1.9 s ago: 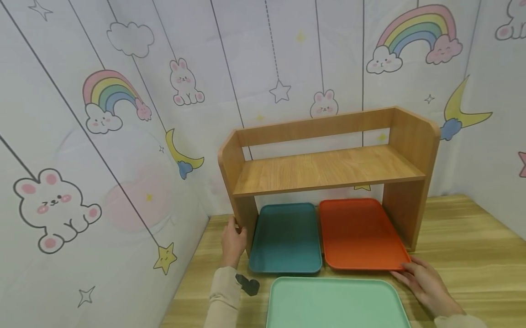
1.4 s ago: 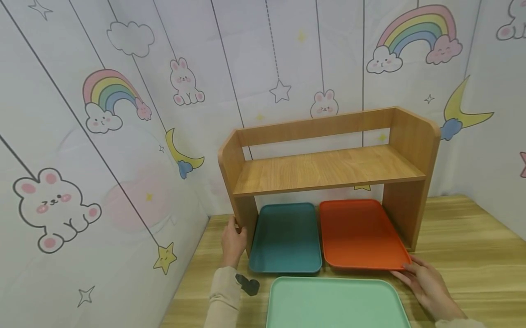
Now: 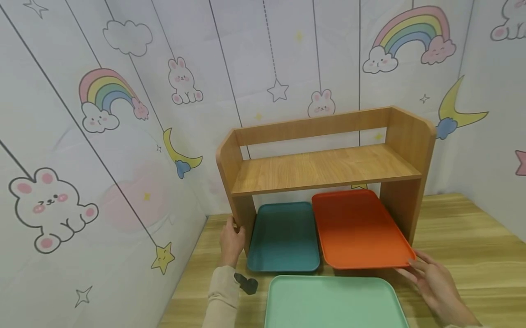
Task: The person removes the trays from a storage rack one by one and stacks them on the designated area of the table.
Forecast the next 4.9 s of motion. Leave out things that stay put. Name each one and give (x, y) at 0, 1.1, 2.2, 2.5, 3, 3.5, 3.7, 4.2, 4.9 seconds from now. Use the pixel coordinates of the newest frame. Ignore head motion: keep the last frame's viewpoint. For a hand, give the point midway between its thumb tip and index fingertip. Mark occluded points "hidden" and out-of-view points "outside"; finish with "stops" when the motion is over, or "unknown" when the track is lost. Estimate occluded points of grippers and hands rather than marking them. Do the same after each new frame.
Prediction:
orange plastic tray: (358, 228) (353, 230) (348, 236) (347, 238) (343, 246) (340, 254) (338, 258) (336, 264) (335, 274)

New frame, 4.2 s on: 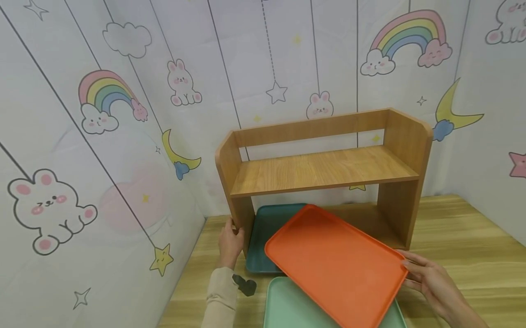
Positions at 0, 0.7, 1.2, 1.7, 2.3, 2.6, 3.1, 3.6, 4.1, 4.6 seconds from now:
orange plastic tray: (334, 265) (334, 275) (333, 283) (334, 289) (333, 296) (333, 300) (334, 305) (335, 308) (337, 312) (336, 313)
right hand: (393, 253) (391, 256) (385, 260) (384, 263) (381, 264) (379, 265) (378, 268) (375, 268) (372, 269) unknown

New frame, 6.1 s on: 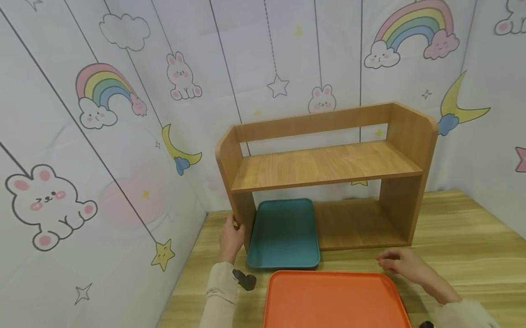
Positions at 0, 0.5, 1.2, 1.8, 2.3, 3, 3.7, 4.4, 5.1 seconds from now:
teal plastic tray: (284, 232) (284, 232) (284, 232) (284, 232) (285, 230) (285, 230) (293, 226) (301, 231) (310, 238)
right hand: (372, 259) (352, 247) (322, 248) (313, 250) (314, 247) (316, 243) (326, 238) (339, 241) (354, 243)

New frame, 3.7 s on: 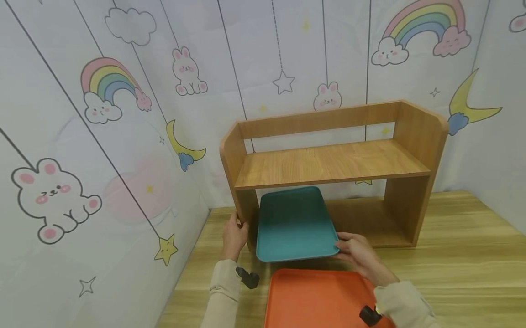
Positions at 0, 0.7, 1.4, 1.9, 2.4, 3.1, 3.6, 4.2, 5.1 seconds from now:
teal plastic tray: (296, 224) (304, 230) (313, 236) (319, 245) (322, 258) (327, 270) (331, 279) (334, 288) (337, 298)
right hand: (330, 237) (343, 241) (358, 243) (366, 244) (369, 248) (373, 251) (374, 253) (374, 255) (370, 257)

